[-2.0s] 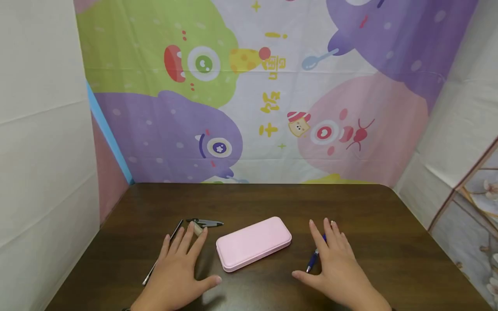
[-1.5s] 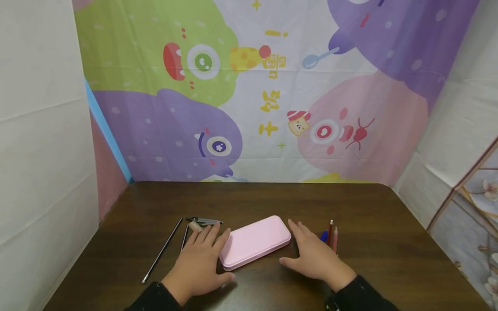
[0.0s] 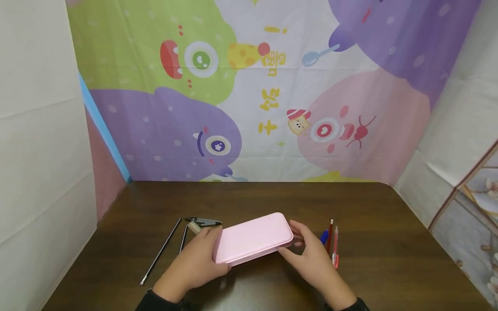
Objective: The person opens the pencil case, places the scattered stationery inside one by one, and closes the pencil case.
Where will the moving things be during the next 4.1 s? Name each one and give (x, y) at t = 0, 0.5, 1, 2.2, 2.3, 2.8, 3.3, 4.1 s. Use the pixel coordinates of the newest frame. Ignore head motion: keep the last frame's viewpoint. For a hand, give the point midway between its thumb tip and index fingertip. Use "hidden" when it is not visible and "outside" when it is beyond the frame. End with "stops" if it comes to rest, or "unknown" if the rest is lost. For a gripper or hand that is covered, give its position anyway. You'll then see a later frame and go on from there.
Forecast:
pink pencil case: (254, 238) (256, 242) (262, 255) (259, 255) (259, 256) (258, 255) (260, 254) (263, 256)
left hand: (226, 239) (225, 242) (230, 252) unknown
right hand: (279, 230) (282, 232) (284, 244) (280, 248) stops

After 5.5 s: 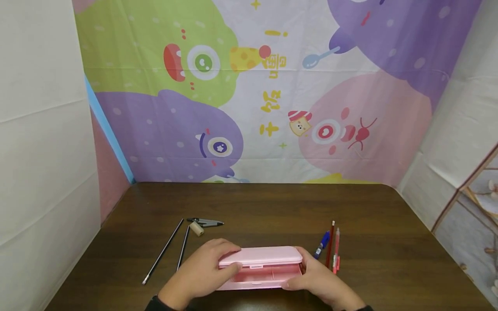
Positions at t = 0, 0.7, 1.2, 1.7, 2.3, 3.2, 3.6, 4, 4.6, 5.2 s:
pink pencil case: (260, 267) (256, 278) (255, 272) (253, 267) stops
left hand: (240, 252) (236, 251) (222, 237) (218, 226) (220, 225) (220, 234) (221, 235) (220, 235) (203, 237) (172, 246)
right hand: (280, 261) (279, 275) (280, 276) (279, 276) (279, 276) (279, 277) (279, 271) stops

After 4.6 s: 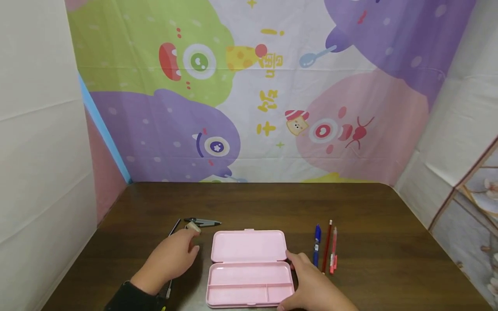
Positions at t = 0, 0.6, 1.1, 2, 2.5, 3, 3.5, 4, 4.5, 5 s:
dark blue pencil: (173, 231) (173, 231) (160, 249) (173, 246) (191, 253) (212, 258) (239, 273) (249, 283) stops
left hand: (200, 238) (169, 246) (161, 248) (175, 247) (193, 251) (212, 255) (233, 270) (243, 290) stops

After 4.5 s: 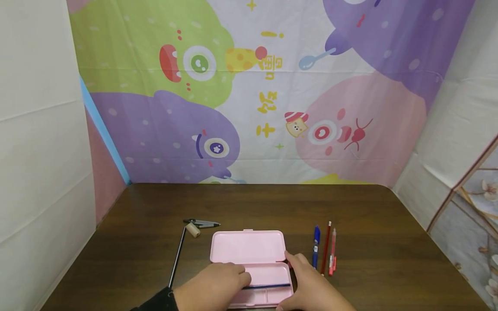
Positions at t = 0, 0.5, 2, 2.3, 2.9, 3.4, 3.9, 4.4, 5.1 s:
dark blue pencil: (176, 262) (176, 262) (176, 262) (176, 262) (176, 262) (176, 262) (171, 258) (168, 263) (169, 253)
left hand: (245, 295) (245, 291) (241, 274) (240, 275) (236, 266) (198, 239) (186, 242) (171, 247) (171, 251)

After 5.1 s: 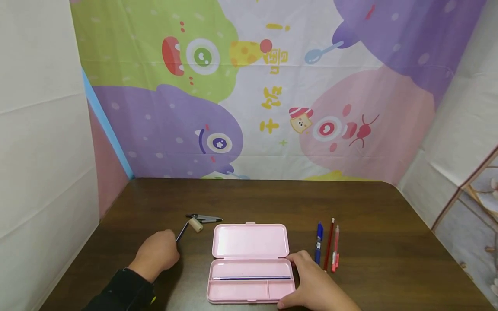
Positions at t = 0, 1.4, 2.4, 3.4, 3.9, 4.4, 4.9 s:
dark blue pencil: (171, 249) (217, 254) (243, 256) (250, 269) (253, 275) stops
left hand: (174, 246) (217, 246) (241, 249) (249, 261) (251, 267) (248, 264) (230, 232)

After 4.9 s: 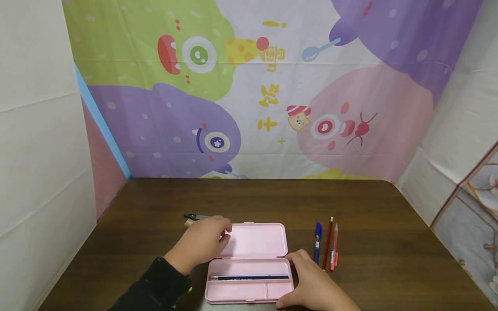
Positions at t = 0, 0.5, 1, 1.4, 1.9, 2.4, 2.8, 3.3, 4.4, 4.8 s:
beige eraser: (189, 223) (192, 224) (195, 225) (197, 225) (198, 225) (200, 225) (209, 227) (229, 233) (286, 280) (286, 288)
left hand: (228, 231) (207, 220) (201, 219) (196, 221) (196, 220) (199, 221) (210, 224) (227, 230) (280, 273) (279, 284)

